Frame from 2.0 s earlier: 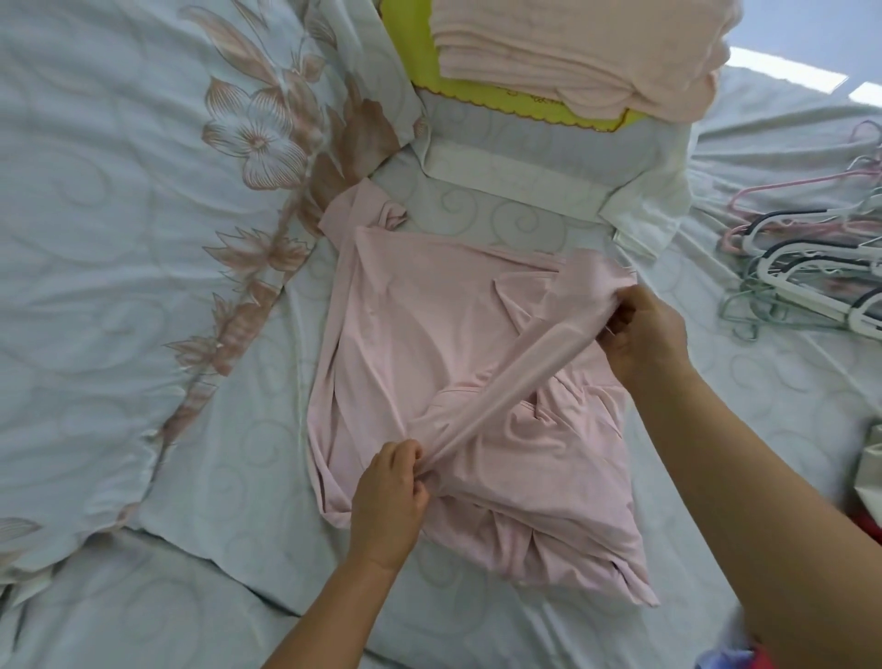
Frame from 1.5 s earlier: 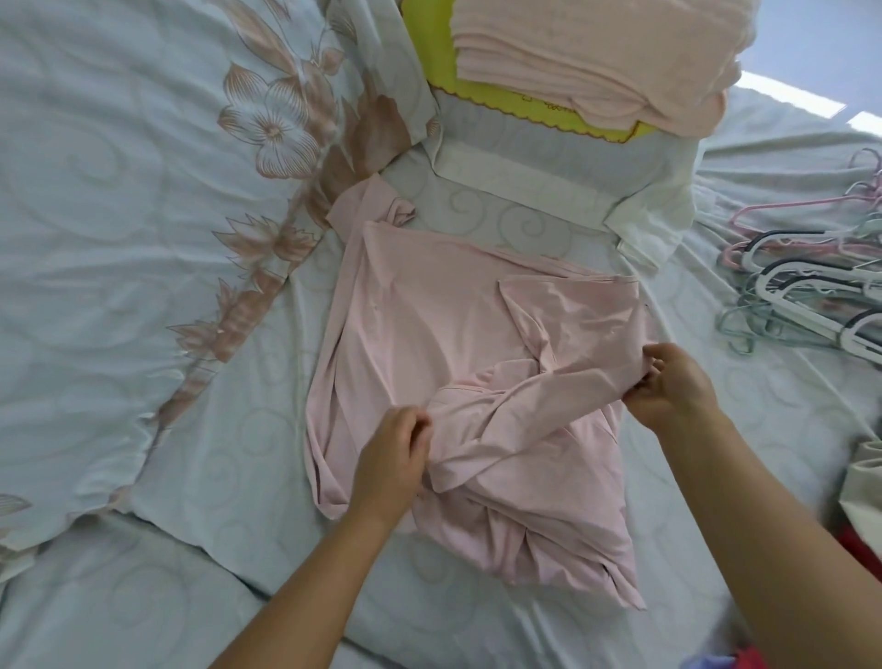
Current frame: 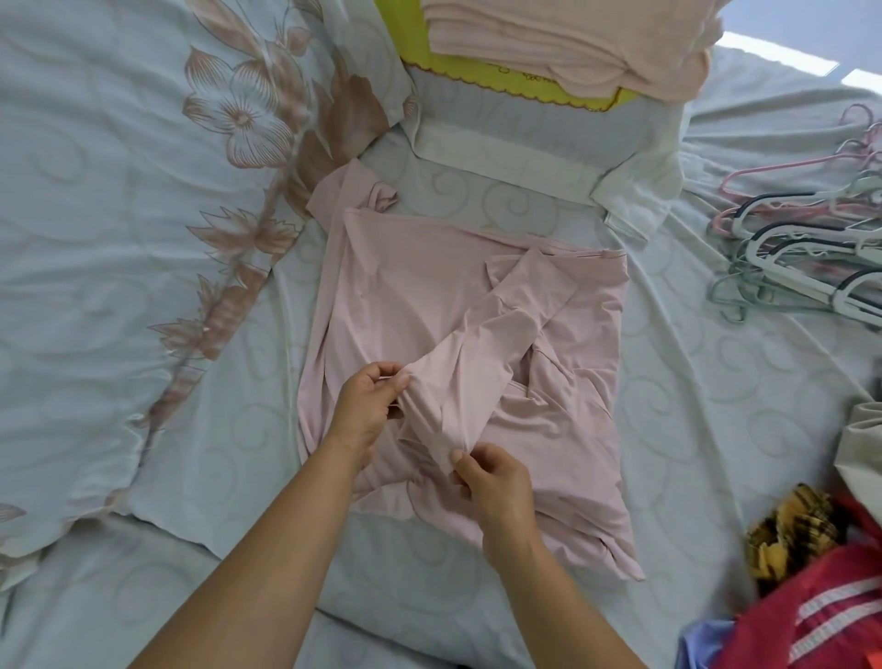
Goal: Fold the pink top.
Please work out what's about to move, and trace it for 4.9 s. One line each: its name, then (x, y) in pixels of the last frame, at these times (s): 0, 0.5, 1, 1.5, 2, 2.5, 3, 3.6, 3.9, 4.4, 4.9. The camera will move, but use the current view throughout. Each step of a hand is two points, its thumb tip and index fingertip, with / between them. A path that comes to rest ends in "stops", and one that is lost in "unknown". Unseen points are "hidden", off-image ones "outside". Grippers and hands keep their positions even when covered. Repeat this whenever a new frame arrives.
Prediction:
pink zip-up top: (469, 379) (469, 380) (470, 377) (472, 377) (459, 377) (516, 400) (524, 403) (517, 407) (514, 408) (519, 402) (522, 400)
left hand: (405, 372)/(408, 370) (377, 399)/(387, 390) (425, 414)/(436, 399) (310, 366)/(312, 373) (246, 351)/(302, 353) (517, 500)/(514, 471) (425, 471)/(421, 459) (354, 529)/(349, 523) (346, 519)/(352, 508) (462, 429)/(457, 404) (445, 291)/(445, 295)
right hand: (451, 453)/(453, 467) (445, 508)/(448, 513) (481, 461)/(462, 415) (486, 460)/(461, 418) (471, 465)/(463, 419) (610, 394)/(567, 402) (635, 416)/(621, 407) (604, 524)/(608, 527) (622, 439)/(631, 429) (665, 349)/(659, 354) (700, 362)/(699, 366)

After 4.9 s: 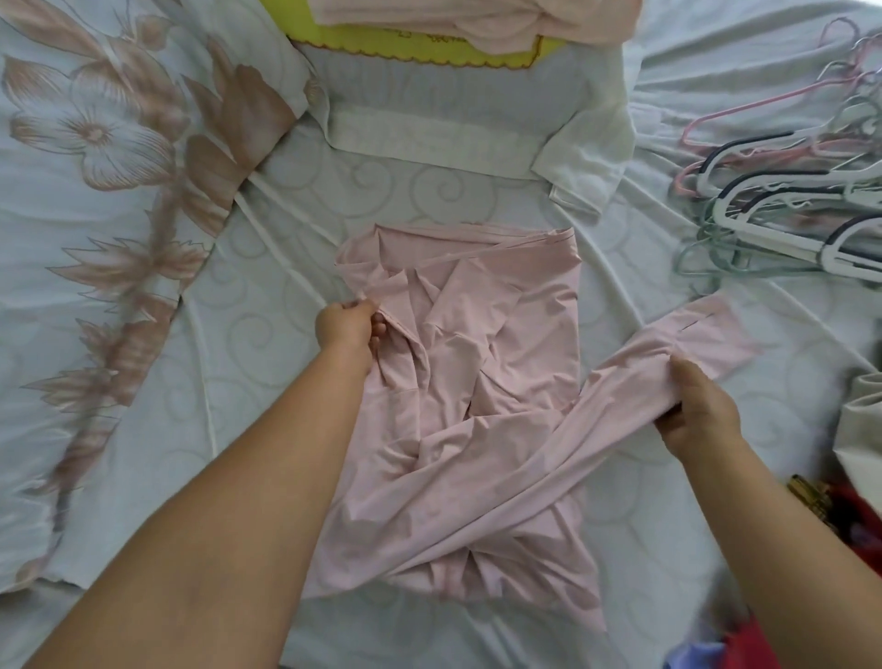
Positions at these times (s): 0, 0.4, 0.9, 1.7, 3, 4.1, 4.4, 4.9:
pink zip-up top: (469, 414) (499, 420) (469, 430) (456, 418) (456, 419) (453, 453) (467, 570) (481, 459)
left hand: (372, 299)/(370, 305) (515, 261)/(513, 263) (490, 536)/(486, 461) (393, 523)/(396, 508) (399, 435)/(403, 442) (358, 555)/(343, 526) outside/(327, 648) (317, 372)/(354, 394)
right hand: (667, 349)/(667, 353) (734, 367)/(734, 337) (789, 299)/(808, 291) (531, 436)/(528, 438) (491, 407)/(482, 392) (533, 548)/(555, 525) outside/(570, 633) (625, 416)/(602, 422)

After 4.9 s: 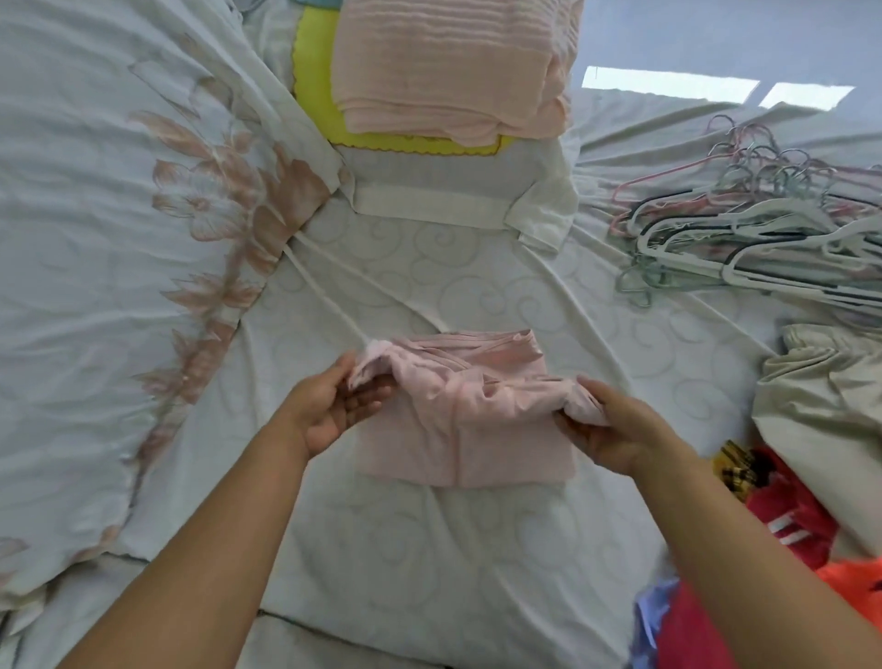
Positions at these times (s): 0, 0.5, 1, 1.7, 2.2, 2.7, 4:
pink zip-up top: (469, 414) (465, 403) (453, 406) (370, 459) (334, 468) (332, 467) (760, 390)
left hand: (350, 352)/(376, 367) (401, 402)/(390, 412) (395, 394)/(380, 379) (304, 443)/(288, 429) (276, 445)/(250, 438) (274, 448)/(262, 437) (716, 353)/(615, 328)
right hand: (572, 378)/(557, 385) (542, 399)/(547, 423) (513, 417)/(508, 418) (427, 478)/(439, 469) (384, 486)/(402, 475) (391, 487)/(397, 479) (845, 392)/(856, 376)

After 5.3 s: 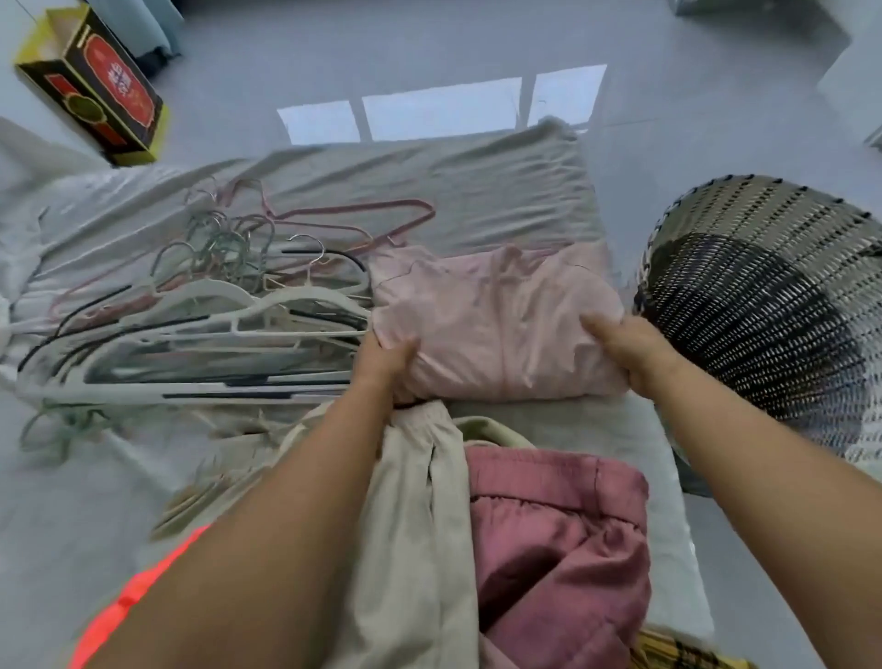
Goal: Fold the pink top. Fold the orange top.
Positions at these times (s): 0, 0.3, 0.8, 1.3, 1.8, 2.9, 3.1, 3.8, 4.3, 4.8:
neon orange zip-up top: (131, 596) (131, 596) (131, 596) outside outside outside outside outside outside outside
left hand: (425, 329)/(405, 330) (421, 334)/(393, 334) (188, 515)/(190, 515) outside unknown
right hand: (579, 305)/(578, 305) (585, 320)/(584, 313) (523, 386)/(519, 382) outside/(217, 615) outside outside unknown

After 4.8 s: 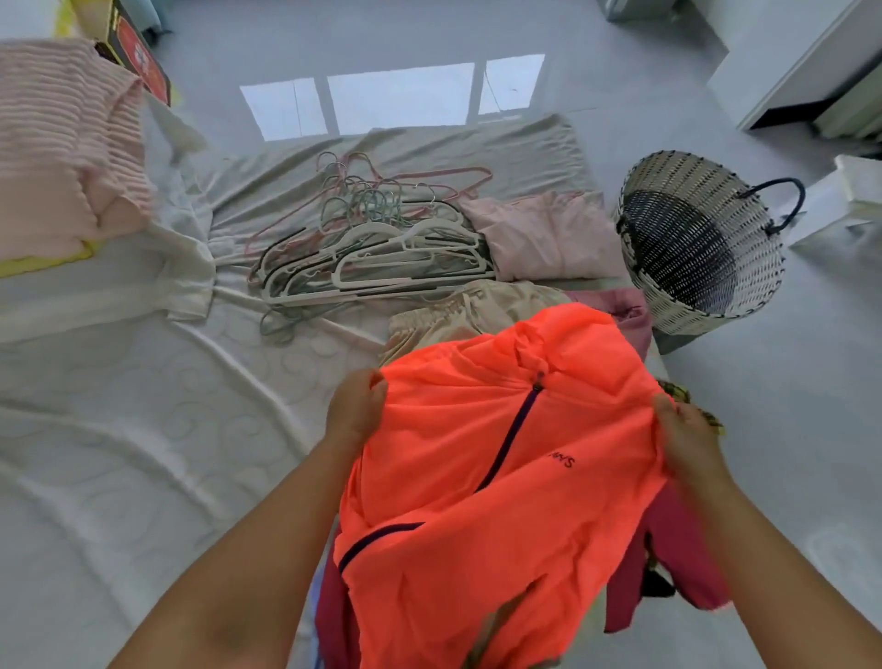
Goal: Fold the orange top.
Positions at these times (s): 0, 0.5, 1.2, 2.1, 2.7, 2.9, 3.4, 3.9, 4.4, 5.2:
neon orange zip-up top: (496, 483) (511, 485) outside hidden hidden hidden hidden outside outside outside
left hand: (381, 382)/(379, 383) (452, 361)/(446, 356) unknown
right hand: (654, 392)/(642, 404) (704, 417)/(689, 419) unknown

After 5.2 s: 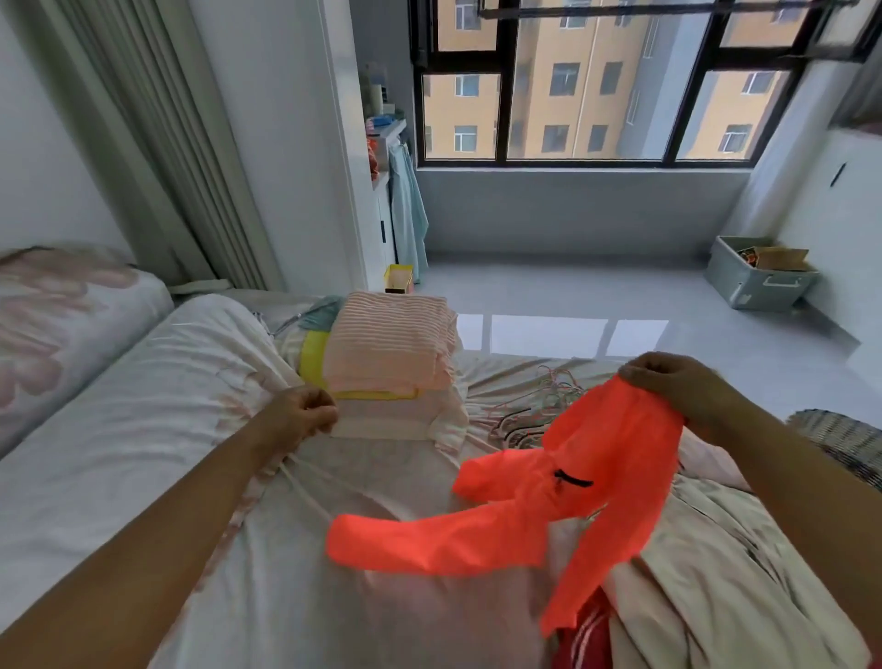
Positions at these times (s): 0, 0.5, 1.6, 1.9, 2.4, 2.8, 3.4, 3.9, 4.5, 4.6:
neon orange zip-up top: (579, 476) (628, 459) (538, 572) (532, 539) (511, 529) (517, 548) (450, 521) (398, 340) (407, 460) (408, 489)
left hand: (334, 411)/(333, 414) (558, 564)/(532, 535) (354, 432)/(341, 427) (362, 483)/(345, 506) (353, 409)/(347, 411) (348, 479)/(332, 476) (306, 410)/(292, 414) (292, 240)/(290, 248) (324, 504)/(313, 508) (321, 561)/(311, 562)
right hand: (616, 373)/(615, 380) (663, 318)/(657, 325) (658, 420)/(661, 417) (639, 391)/(645, 386) (645, 432)/(651, 427) (635, 398)/(640, 399) (567, 382)/(568, 378) (519, 248)/(524, 246) (503, 510)/(501, 503) (507, 562)/(504, 552)

